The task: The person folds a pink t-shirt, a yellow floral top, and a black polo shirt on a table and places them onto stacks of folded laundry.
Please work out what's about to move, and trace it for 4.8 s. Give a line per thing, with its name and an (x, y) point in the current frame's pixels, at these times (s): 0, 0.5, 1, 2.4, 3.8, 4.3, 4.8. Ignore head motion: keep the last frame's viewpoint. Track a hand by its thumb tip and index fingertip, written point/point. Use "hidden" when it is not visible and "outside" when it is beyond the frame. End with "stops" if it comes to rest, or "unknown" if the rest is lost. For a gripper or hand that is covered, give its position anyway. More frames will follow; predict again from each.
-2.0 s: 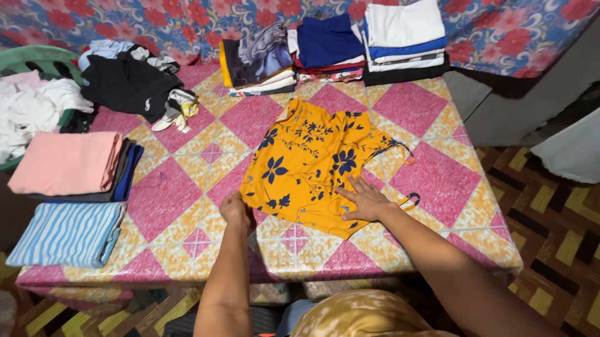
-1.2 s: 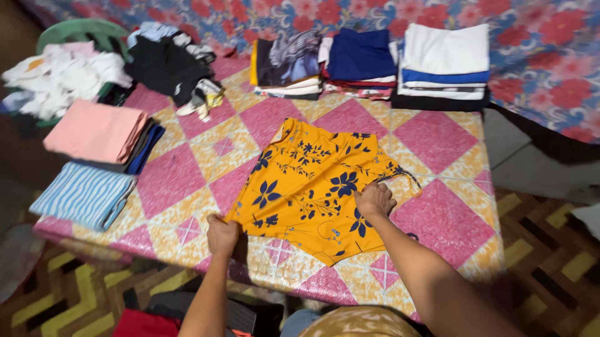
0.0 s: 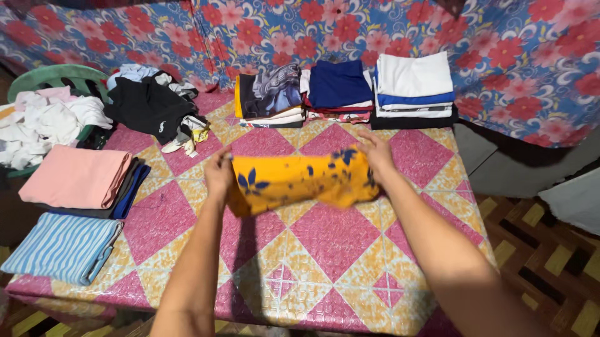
yellow floral top: (300, 182) (311, 153) (318, 164) (290, 212) (331, 190) (340, 200) (342, 206)
left hand: (228, 157)/(228, 147) (233, 143)/(236, 130) (238, 161)/(233, 154) (230, 232)/(230, 218) (308, 212)/(291, 207) (333, 230)/(328, 231) (310, 215)/(299, 216)
right hand: (358, 146)/(361, 133) (386, 129)/(383, 118) (383, 133)/(382, 127) (328, 228)/(331, 221) (367, 190)/(376, 179) (371, 173)/(373, 173) (369, 205)/(375, 211)

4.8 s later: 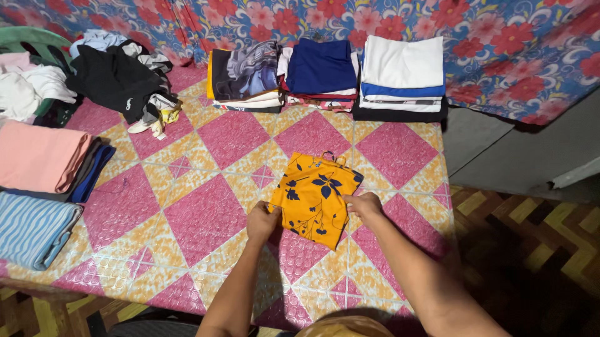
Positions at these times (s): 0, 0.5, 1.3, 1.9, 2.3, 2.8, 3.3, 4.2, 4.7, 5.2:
yellow floral top: (315, 198) (321, 197) (318, 172) (309, 166) (307, 153) (299, 155) (307, 184) (301, 192) (310, 47) (313, 34)
left hand: (279, 208)/(269, 207) (283, 207)/(277, 208) (272, 154)/(266, 145) (268, 151)/(268, 130) (267, 147)/(272, 129) (252, 140)/(249, 131) (264, 148)/(266, 139) (280, 198)/(274, 198) (281, 46)/(270, 42) (319, 64)/(314, 44)
right hand: (343, 198)/(350, 204) (345, 187)/(349, 185) (338, 166)/(331, 143) (341, 144)/(343, 122) (343, 127)/(339, 109) (342, 128)/(351, 118) (338, 134)/(334, 125) (328, 188)/(337, 184) (351, 42)/(348, 40) (320, 61)/(321, 46)

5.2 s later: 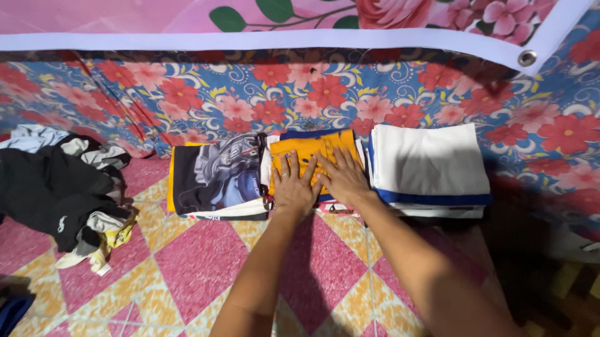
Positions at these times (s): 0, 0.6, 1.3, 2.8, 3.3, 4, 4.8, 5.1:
yellow floral top: (313, 157) (312, 162) (325, 168) stops
black polo shirt: (49, 192) (49, 192) (49, 192) (29, 242) (296, 314) (436, 299) (316, 330) (314, 306)
left hand: (322, 180)/(315, 155) (301, 199)/(297, 172) (165, 323)/(136, 294) outside outside outside outside outside
right hand: (323, 174)/(323, 153) (322, 169)/(329, 148) (193, 273)/(182, 243) outside (235, 317)/(228, 307) (534, 206)/(512, 196) outside outside

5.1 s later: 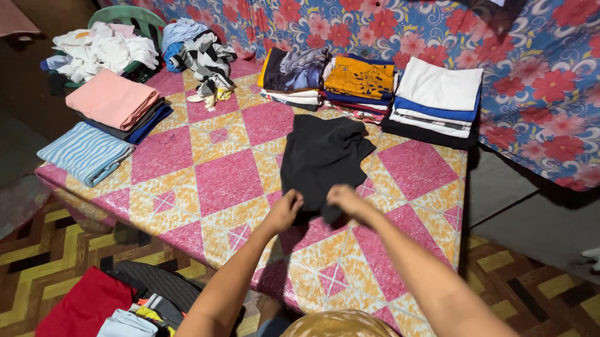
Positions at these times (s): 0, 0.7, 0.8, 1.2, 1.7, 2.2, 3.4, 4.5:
black polo shirt: (323, 161) (336, 163) (337, 157) (331, 163) (339, 168) (344, 179) (354, 183) (342, 97)
left hand: (305, 203)/(301, 200) (331, 150)/(345, 160) (334, 153)/(348, 164) (338, 166)/(348, 177) (323, 155)/(331, 160) (295, 146)/(310, 152) (341, 122)/(344, 116) (205, 26)/(220, 13)
right hand: (327, 203)/(329, 204) (348, 166)/(352, 162) (343, 172)/(349, 169) (345, 175)/(347, 176) (370, 156)/(367, 155) (403, 147)/(388, 149) (371, 151)/(372, 127) (493, 1)/outside

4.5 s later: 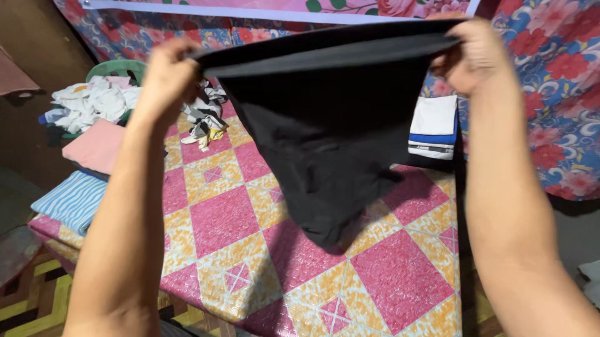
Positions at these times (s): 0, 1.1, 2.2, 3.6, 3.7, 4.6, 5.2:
black polo shirt: (323, 126) (298, 221) (300, 225) (280, 215) (280, 217) (286, 221) (286, 219)
left hand: (197, 75)/(210, 64) (262, 273)/(262, 279) (247, 198)/(239, 196) (246, 264)/(243, 264) (246, 270)/(243, 269) (257, 198)/(255, 196) (266, 187)/(263, 189)
right hand: (445, 36)/(437, 30) (376, 243)/(381, 252) (325, 181)/(330, 181) (348, 233)/(338, 228) (348, 237)/(339, 233) (309, 194)/(302, 186) (296, 202)/(287, 187)

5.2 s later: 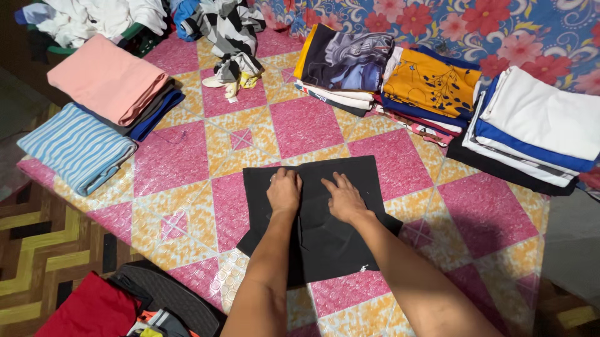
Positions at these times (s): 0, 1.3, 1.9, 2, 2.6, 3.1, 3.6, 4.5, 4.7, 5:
black polo shirt: (317, 220) (308, 215) (303, 219) (306, 216) (314, 237) (312, 238) (315, 226) (309, 219) (312, 218) (326, 211)
left hand: (298, 175)/(294, 175) (176, 196)/(184, 205) (199, 232)/(180, 226) (222, 230)/(207, 221) (246, 257)/(234, 253) (250, 257)/(244, 253) (238, 213)/(230, 210) (263, 242)/(234, 227) (259, 241)/(244, 235) (268, 209)/(261, 192)
right hand: (332, 201)/(324, 179) (332, 204)/(322, 178) (313, 220)/(308, 201) (329, 217)/(324, 197) (371, 255)/(377, 223) (369, 240)/(369, 229) (375, 187)/(374, 181) (311, 236)/(316, 205) (293, 266)/(294, 235) (311, 223)/(308, 214)

